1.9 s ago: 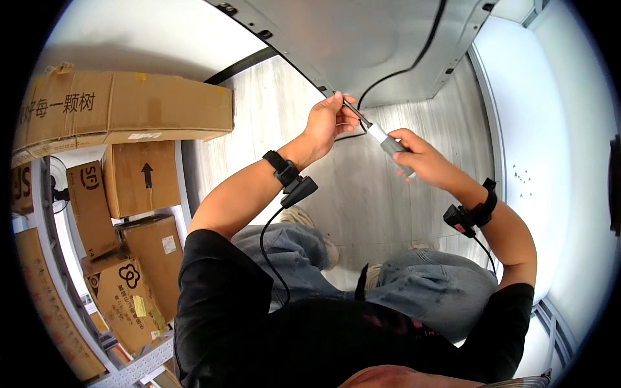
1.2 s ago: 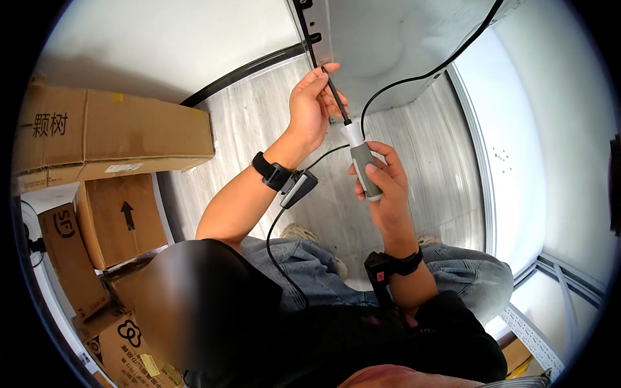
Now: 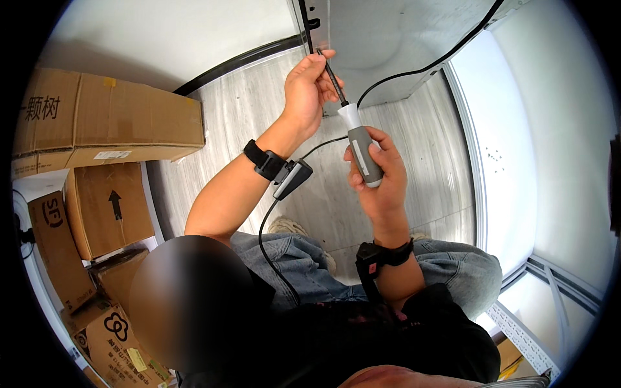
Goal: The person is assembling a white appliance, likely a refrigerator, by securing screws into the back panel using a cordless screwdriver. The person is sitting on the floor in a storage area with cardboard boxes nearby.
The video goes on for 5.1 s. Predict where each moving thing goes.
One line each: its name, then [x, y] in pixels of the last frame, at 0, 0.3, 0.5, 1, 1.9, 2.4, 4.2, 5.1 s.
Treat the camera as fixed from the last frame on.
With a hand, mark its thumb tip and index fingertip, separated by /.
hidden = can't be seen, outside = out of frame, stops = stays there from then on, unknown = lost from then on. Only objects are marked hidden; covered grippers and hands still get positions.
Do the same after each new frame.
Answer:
gray and white screwdriver: [353, 123] [352, 122] [350, 124] [342, 126] [344, 124] [344, 124] [377, 127] [488, 226]
small silver screw: [318, 49] [318, 49] [319, 49] [319, 48] [318, 49] [319, 49] [333, 53] hidden
left hand: [319, 57]/[334, 55] [327, 58]/[333, 58] [325, 57]/[333, 57] [325, 58]/[333, 58] [328, 60]/[332, 58] [328, 58]/[332, 60] [329, 48]/[340, 46] [483, 165]/[481, 164]
right hand: [371, 146]/[363, 130] [362, 146]/[367, 126] [370, 143]/[355, 127] [352, 148]/[345, 129] [351, 142]/[348, 125] [349, 143]/[348, 126] [386, 146]/[384, 129] [492, 233]/[489, 229]

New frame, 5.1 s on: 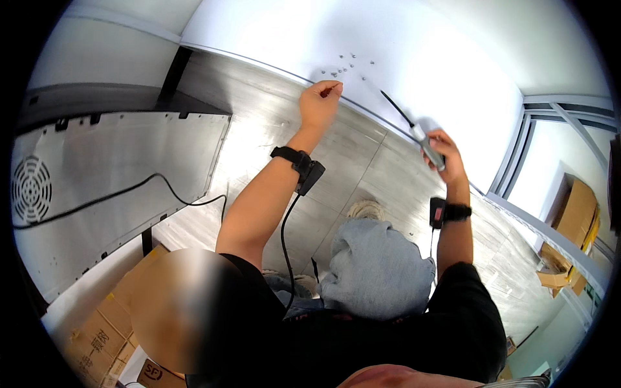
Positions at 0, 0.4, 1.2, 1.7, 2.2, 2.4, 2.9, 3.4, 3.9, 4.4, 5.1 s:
gray and white screwdriver: [420, 136] [427, 142] [233, 198] [210, 239] [206, 237] [206, 237] [206, 235] [212, 227] stops
left hand: [339, 85]/[339, 86] [353, 81]/[352, 75] [184, 193]/[193, 179] [172, 215]/[176, 203] [168, 214]/[169, 206] [167, 214]/[169, 207] stops
right hand: [432, 141]/[427, 135] [438, 150]/[434, 144] [246, 204]/[242, 187] [218, 245]/[221, 242] [219, 243]/[214, 233] [219, 242]/[214, 234] [217, 246]/[216, 232] [219, 240]/[219, 225] [218, 241]/[216, 225] [218, 238]/[217, 227] [222, 237]/[217, 229]

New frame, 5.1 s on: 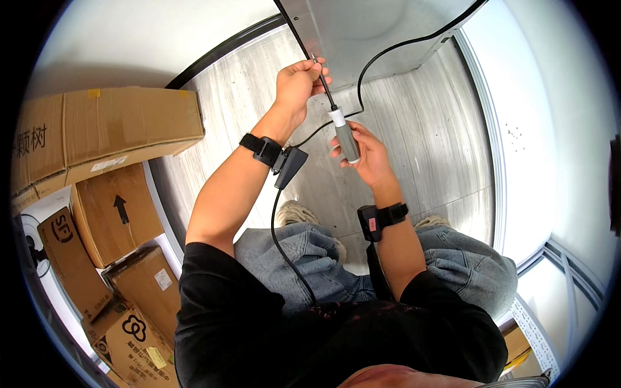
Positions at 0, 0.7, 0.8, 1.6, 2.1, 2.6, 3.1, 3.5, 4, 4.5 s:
gray and white screwdriver: [339, 119] [339, 118] [340, 118] [341, 119] [344, 122] [374, 127] [442, 147] [460, 149] [464, 150] [464, 145]
small silver screw: [313, 55] [314, 55] [313, 55] [313, 60] [313, 63] [360, 63] [437, 90] [470, 106] hidden hidden
left hand: [321, 64]/[325, 64] [317, 66]/[324, 63] [314, 65]/[323, 62] [314, 58]/[324, 63] [311, 61]/[323, 64] [358, 61]/[368, 62] [447, 88]/[450, 91] [467, 106]/[469, 107] [474, 112]/[474, 112] [471, 104]/[473, 102]
right hand: [352, 134]/[340, 124] [340, 142]/[342, 123] [338, 143]/[342, 124] [337, 142]/[347, 121] [346, 139]/[351, 125] [376, 144]/[380, 129] [437, 158]/[442, 152] [455, 156]/[459, 153] [458, 157]/[463, 154] [458, 152]/[462, 149]

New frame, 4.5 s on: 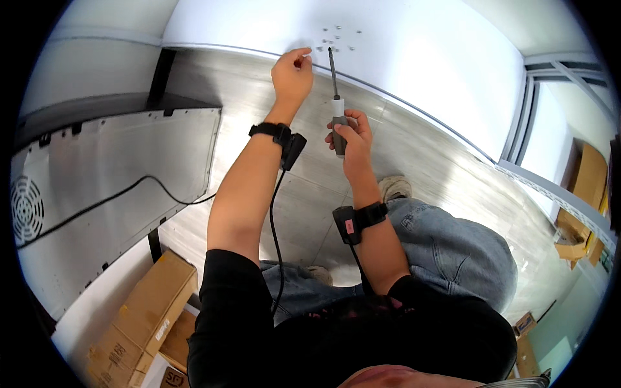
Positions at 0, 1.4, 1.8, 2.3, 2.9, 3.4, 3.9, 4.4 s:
gray and white screwdriver: [338, 110] [234, 209] stops
left hand: [307, 59]/[309, 53] [197, 194]/[200, 188] stops
right hand: [337, 127]/[341, 114] [247, 209]/[246, 209] [247, 208]/[245, 212] [243, 215]/[244, 208] stops

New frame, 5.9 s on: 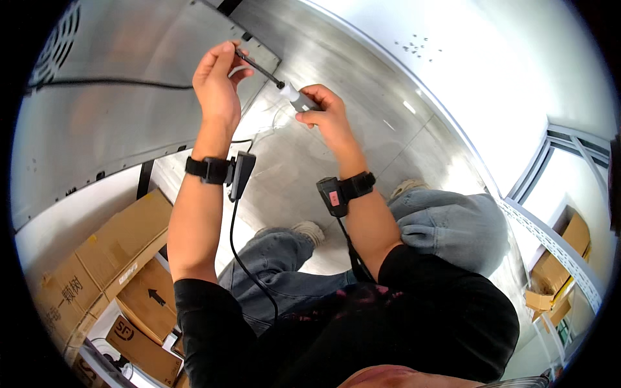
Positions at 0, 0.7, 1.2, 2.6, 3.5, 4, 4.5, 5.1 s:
gray and white screwdriver: [290, 93] [417, 108] [413, 126] [259, 160] stops
small silver screw: [236, 48] [395, 47] [404, 60] hidden hidden hidden hidden hidden
left hand: [227, 48]/[237, 45] [391, 46]/[390, 43] [399, 64]/[400, 58] [232, 143]/[236, 138] [228, 140]/[231, 136] stops
right hand: [297, 117]/[299, 99] [409, 124]/[415, 114] [405, 141]/[412, 131] [270, 164]/[271, 167] [270, 158]/[268, 167] [273, 159]/[268, 170] [272, 159]/[267, 168] [267, 167]/[270, 157]

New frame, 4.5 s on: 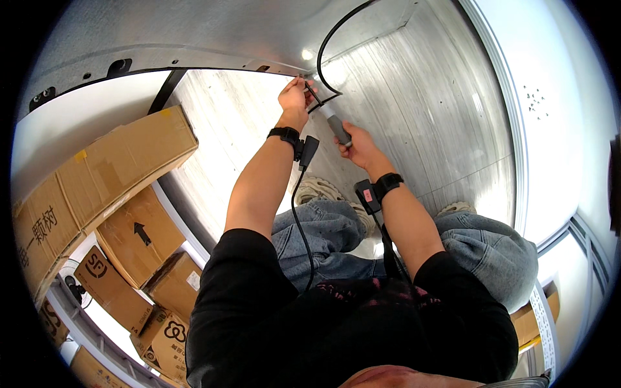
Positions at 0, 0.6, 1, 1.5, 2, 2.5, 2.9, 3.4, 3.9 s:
gray and white screwdriver: [328, 113] [327, 114] [330, 110] [326, 114] [327, 113] [328, 114] [328, 113] [345, 117] [402, 96]
small silver screw: [302, 78] [300, 79] [302, 78] [302, 77] [303, 77] [302, 78] [302, 79] [309, 83] [376, 45]
left hand: [302, 80]/[302, 77] [306, 80]/[302, 78] [309, 81]/[304, 79] [310, 81]/[308, 79] [311, 79]/[310, 79] [308, 80]/[308, 79] [301, 76]/[306, 77] [306, 82]/[311, 80] [387, 37]/[391, 39]
right hand: [346, 122]/[335, 128] [334, 127]/[337, 117] [335, 132]/[342, 114] [332, 138]/[339, 118] [330, 136]/[338, 118] [331, 134]/[337, 116] [335, 130]/[336, 120] [353, 135]/[352, 123] [411, 118]/[404, 99]

